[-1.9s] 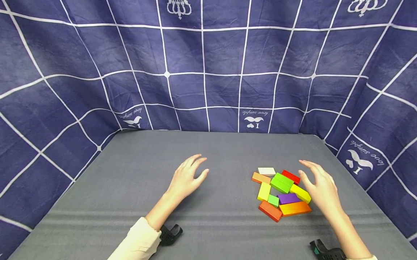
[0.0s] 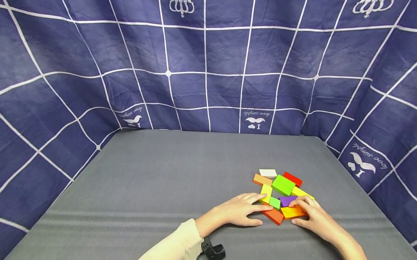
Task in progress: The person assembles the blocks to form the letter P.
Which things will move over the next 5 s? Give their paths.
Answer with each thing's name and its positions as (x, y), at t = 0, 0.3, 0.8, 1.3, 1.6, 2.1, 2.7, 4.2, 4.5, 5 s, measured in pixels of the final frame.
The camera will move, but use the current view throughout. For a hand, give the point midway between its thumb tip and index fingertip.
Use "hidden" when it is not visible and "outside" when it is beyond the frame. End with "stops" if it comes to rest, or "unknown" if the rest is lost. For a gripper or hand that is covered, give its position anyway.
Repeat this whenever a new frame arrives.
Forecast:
red-orange block: (273, 214) (270, 215) (265, 216) (264, 216) (264, 216) (259, 211) (234, 192) (211, 180) (215, 182) (219, 184)
long yellow-orange block: (296, 212) (297, 213) (297, 214) (297, 214) (297, 215) (295, 212) (278, 205) (228, 202) (227, 206) (221, 209)
left hand: (267, 220) (265, 219) (262, 223) (264, 220) (264, 220) (258, 214) (232, 196) (212, 184) (212, 185) (217, 189)
right hand: (290, 219) (290, 219) (291, 220) (292, 220) (292, 219) (290, 216) (273, 208) (220, 206) stops

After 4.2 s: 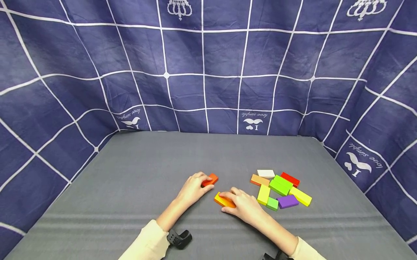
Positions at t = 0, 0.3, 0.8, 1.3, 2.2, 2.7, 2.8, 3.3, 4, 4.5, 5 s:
red-orange block: (209, 181) (213, 183) stops
long yellow-orange block: (227, 202) (225, 207) (219, 209) (218, 209) stops
left hand: (210, 185) (210, 186) (216, 190) (217, 193) (213, 193) (213, 193) (213, 192) (213, 192) (213, 192) (214, 191) (216, 195)
right hand: (219, 206) (217, 205) (217, 207) (216, 206) (215, 205) (215, 204) (214, 204) (214, 204) (214, 204) (235, 186) (258, 176)

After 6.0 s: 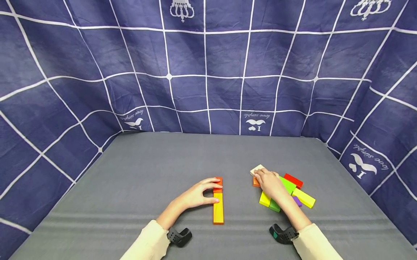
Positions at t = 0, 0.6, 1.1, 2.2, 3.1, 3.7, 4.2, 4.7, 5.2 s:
white block: (257, 170) (235, 164) (219, 166) (217, 170) stops
light orange block: (256, 182) (256, 182) (256, 182) (256, 182) (256, 180) (256, 179) (243, 180) (234, 177) (229, 160)
right hand: (254, 176) (232, 171) (217, 173) (217, 177) (246, 174) (251, 189) (239, 191) (233, 187) (228, 169)

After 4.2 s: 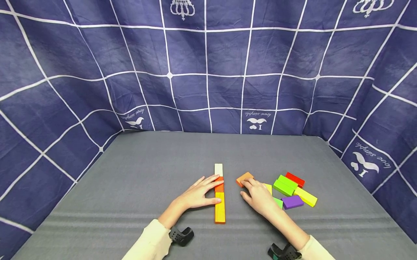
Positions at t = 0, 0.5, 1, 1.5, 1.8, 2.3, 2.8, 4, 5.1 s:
red-orange block: (220, 186) (220, 186) (220, 186) (220, 186) (220, 186) (220, 186) (222, 186) (232, 195) (232, 196)
long yellow-orange block: (220, 208) (220, 208) (220, 208) (220, 208) (220, 208) (220, 208) (224, 210) (233, 222) (233, 222)
white block: (218, 170) (218, 170) (218, 170) (218, 170) (218, 170) (218, 170) (220, 171) (229, 178) (229, 178)
light orange block: (245, 179) (236, 176) (231, 160) (219, 156) (218, 158) (218, 158) (219, 158) (228, 165) (228, 165)
right hand: (240, 190) (234, 186) (229, 168) (218, 163) (218, 166) (217, 166) (219, 167) (228, 175) (247, 172)

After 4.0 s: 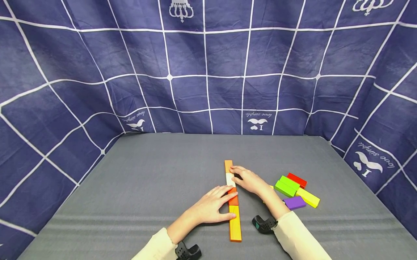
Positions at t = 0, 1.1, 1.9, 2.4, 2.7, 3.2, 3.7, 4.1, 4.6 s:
short yellow block: (271, 187) (271, 187) (267, 194) (258, 188) (247, 182) (241, 171) (241, 157) (232, 153) (227, 155)
right hand: (229, 176) (248, 173) (267, 196) (257, 191) (247, 185) (240, 176) (240, 162) (232, 158) (227, 161)

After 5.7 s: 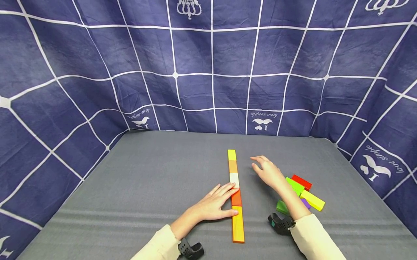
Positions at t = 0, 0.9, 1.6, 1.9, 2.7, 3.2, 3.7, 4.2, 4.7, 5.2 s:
green rectangular block: hidden (287, 190) (272, 187) (261, 183) (251, 161) (242, 154) stops
right hand: (251, 162) (287, 190) (270, 190) (259, 185) (250, 162) (243, 157) (240, 157) (256, 156) (277, 173) (293, 188)

